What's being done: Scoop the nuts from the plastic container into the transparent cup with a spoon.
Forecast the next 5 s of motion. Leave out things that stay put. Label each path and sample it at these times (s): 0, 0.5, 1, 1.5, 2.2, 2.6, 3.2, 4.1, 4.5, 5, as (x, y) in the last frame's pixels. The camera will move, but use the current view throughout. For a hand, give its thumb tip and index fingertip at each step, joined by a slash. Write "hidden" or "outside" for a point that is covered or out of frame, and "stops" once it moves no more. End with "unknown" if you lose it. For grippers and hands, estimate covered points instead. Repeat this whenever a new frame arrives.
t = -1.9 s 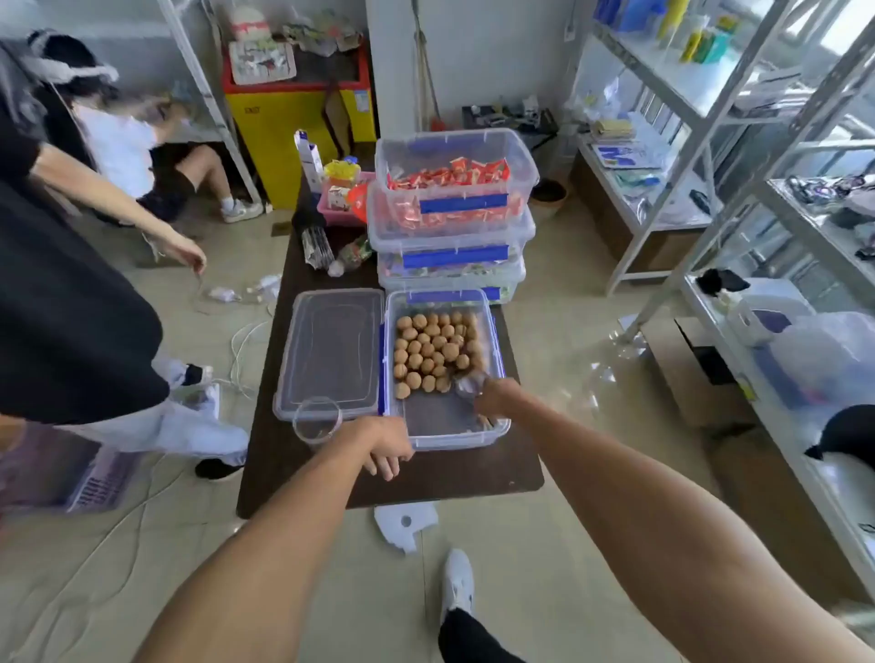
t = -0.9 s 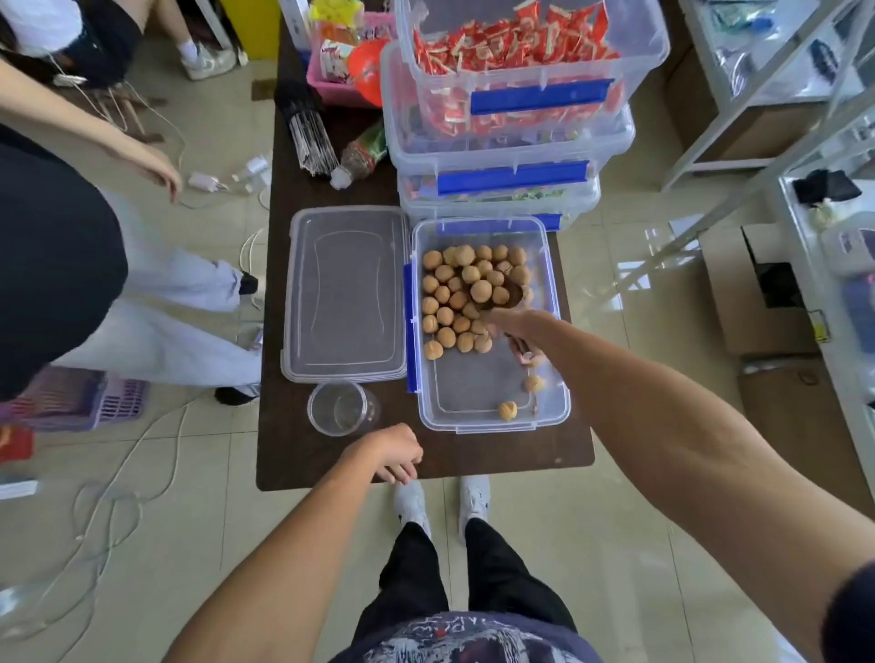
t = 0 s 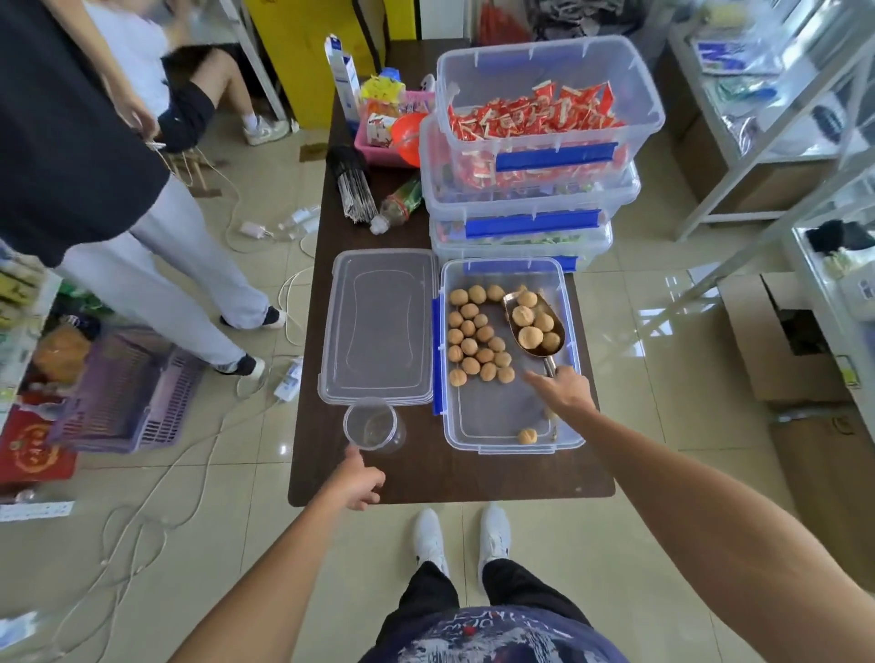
metal scoop: (535, 327) (490, 371) (464, 408) (457, 398) (518, 395) (496, 351) (481, 316) (508, 329) (467, 389) (458, 405)
scooped walnuts: (533, 321) (477, 360) (455, 405) (433, 408) (408, 427) stops
left hand: (379, 483)/(364, 454) (406, 481)/(394, 443) (400, 471)/(398, 444) (393, 458)/(399, 464) unknown
right hand: (526, 374)/(546, 392) (524, 418)/(541, 415) (527, 430)/(529, 410) (539, 389)/(537, 380) (537, 436)/(551, 433) (501, 398)/(514, 394) (475, 350)/(494, 352) (533, 369)/(553, 372) (513, 417)/(534, 406) (515, 413)/(531, 394)

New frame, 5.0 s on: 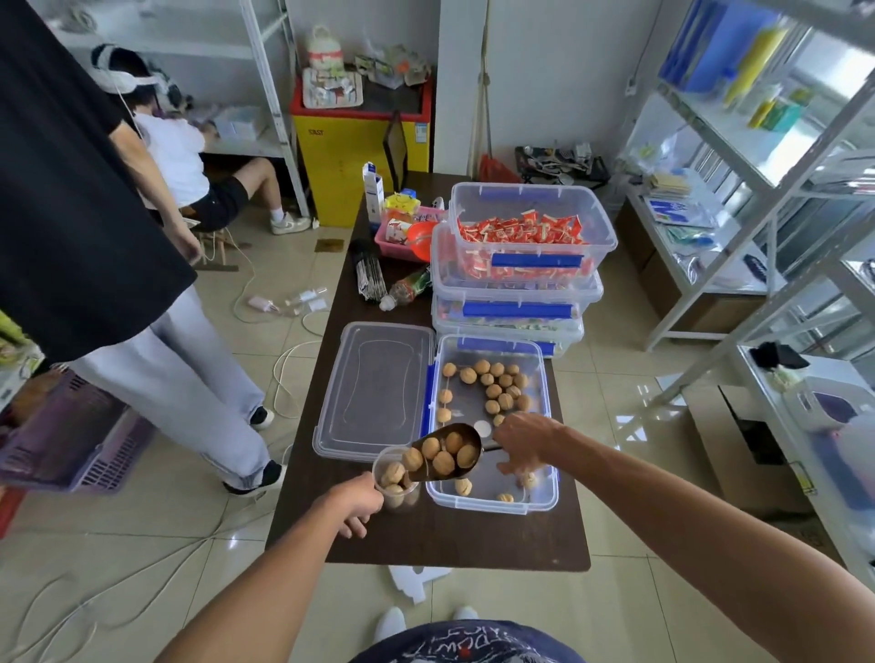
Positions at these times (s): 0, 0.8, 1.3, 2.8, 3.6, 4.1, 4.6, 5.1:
metal scoop: (448, 452) (518, 435) (509, 427) (486, 402) (450, 449) (498, 441) (478, 468) (466, 392)
left hand: (376, 502)/(377, 492) (391, 527)/(388, 522) (421, 526)/(425, 518) (384, 541)/(375, 515) (389, 529)/(389, 509) (400, 535)/(397, 538) (421, 529)/(438, 491) (423, 534)/(427, 487)
right hand: (499, 463)/(513, 448) (531, 472)/(551, 478) (497, 471)/(521, 468) (519, 443)/(530, 439) (517, 444)/(516, 439) (542, 452)/(536, 435) (505, 485)/(502, 476) (474, 430)/(474, 425)

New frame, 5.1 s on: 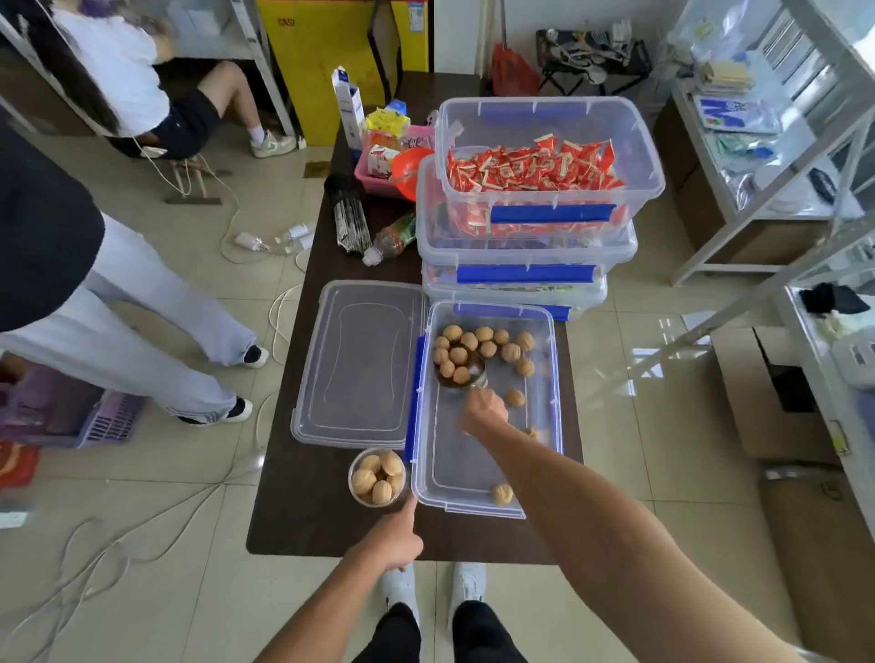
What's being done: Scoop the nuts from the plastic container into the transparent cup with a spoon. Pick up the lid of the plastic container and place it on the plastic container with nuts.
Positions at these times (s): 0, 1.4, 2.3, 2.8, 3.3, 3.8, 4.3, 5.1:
metal scoop: (462, 369) (442, 431) (443, 455) (457, 433) (502, 431) (492, 401) stops
left hand: (408, 543)/(416, 482) (369, 538)/(344, 491) (365, 531)/(343, 478) (366, 531)/(347, 481) (370, 525)/(358, 508) (342, 523)/(346, 529) (298, 442)/(301, 447) (311, 385)/(300, 365)
right hand: (470, 415)/(471, 406) (494, 465)/(501, 447) (504, 489)/(514, 478) (501, 485)/(519, 480) (532, 482)/(538, 467) (501, 472)/(518, 437) (408, 373)/(406, 381) (371, 379)/(409, 383)

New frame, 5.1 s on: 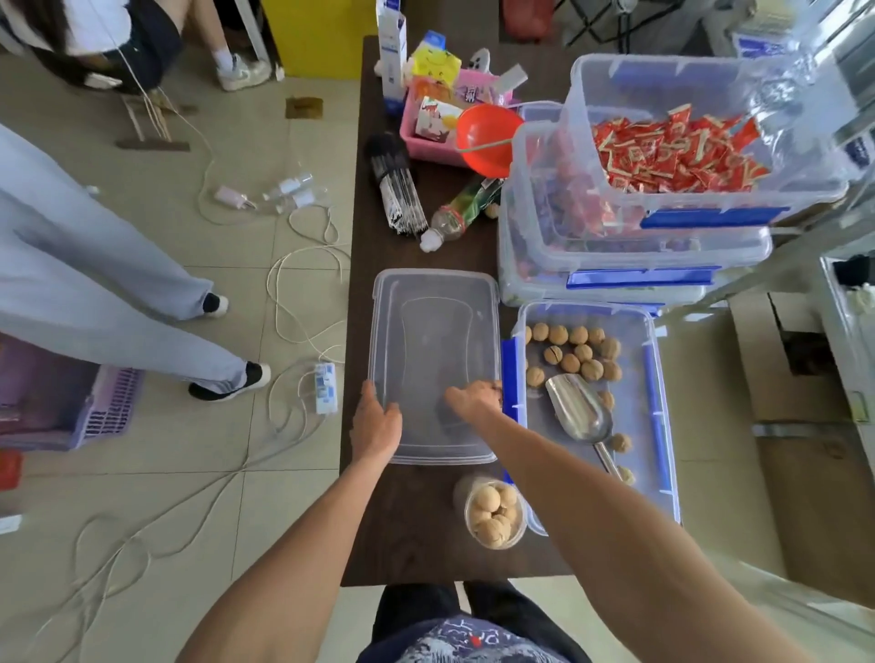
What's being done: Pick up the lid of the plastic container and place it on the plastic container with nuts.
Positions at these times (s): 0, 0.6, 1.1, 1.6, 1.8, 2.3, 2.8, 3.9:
clear plastic lid: (435, 364) (415, 373) (437, 404) (557, 452) (596, 449) (608, 440) (595, 430) (598, 422)
left hand: (389, 404)/(368, 378) (352, 394)/(350, 410) (349, 454)/(381, 459) (492, 484)/(505, 511) (562, 496)/(539, 503) (578, 484)/(538, 446) (581, 455)/(525, 434) (603, 450)/(534, 425)
right hand: (451, 392)/(486, 390) (449, 379)/(458, 389) (512, 384)/(518, 393) (641, 452)/(636, 445) (674, 465)/(674, 464) (688, 465)/(702, 434) (642, 450)/(665, 415) (662, 448)/(661, 414)

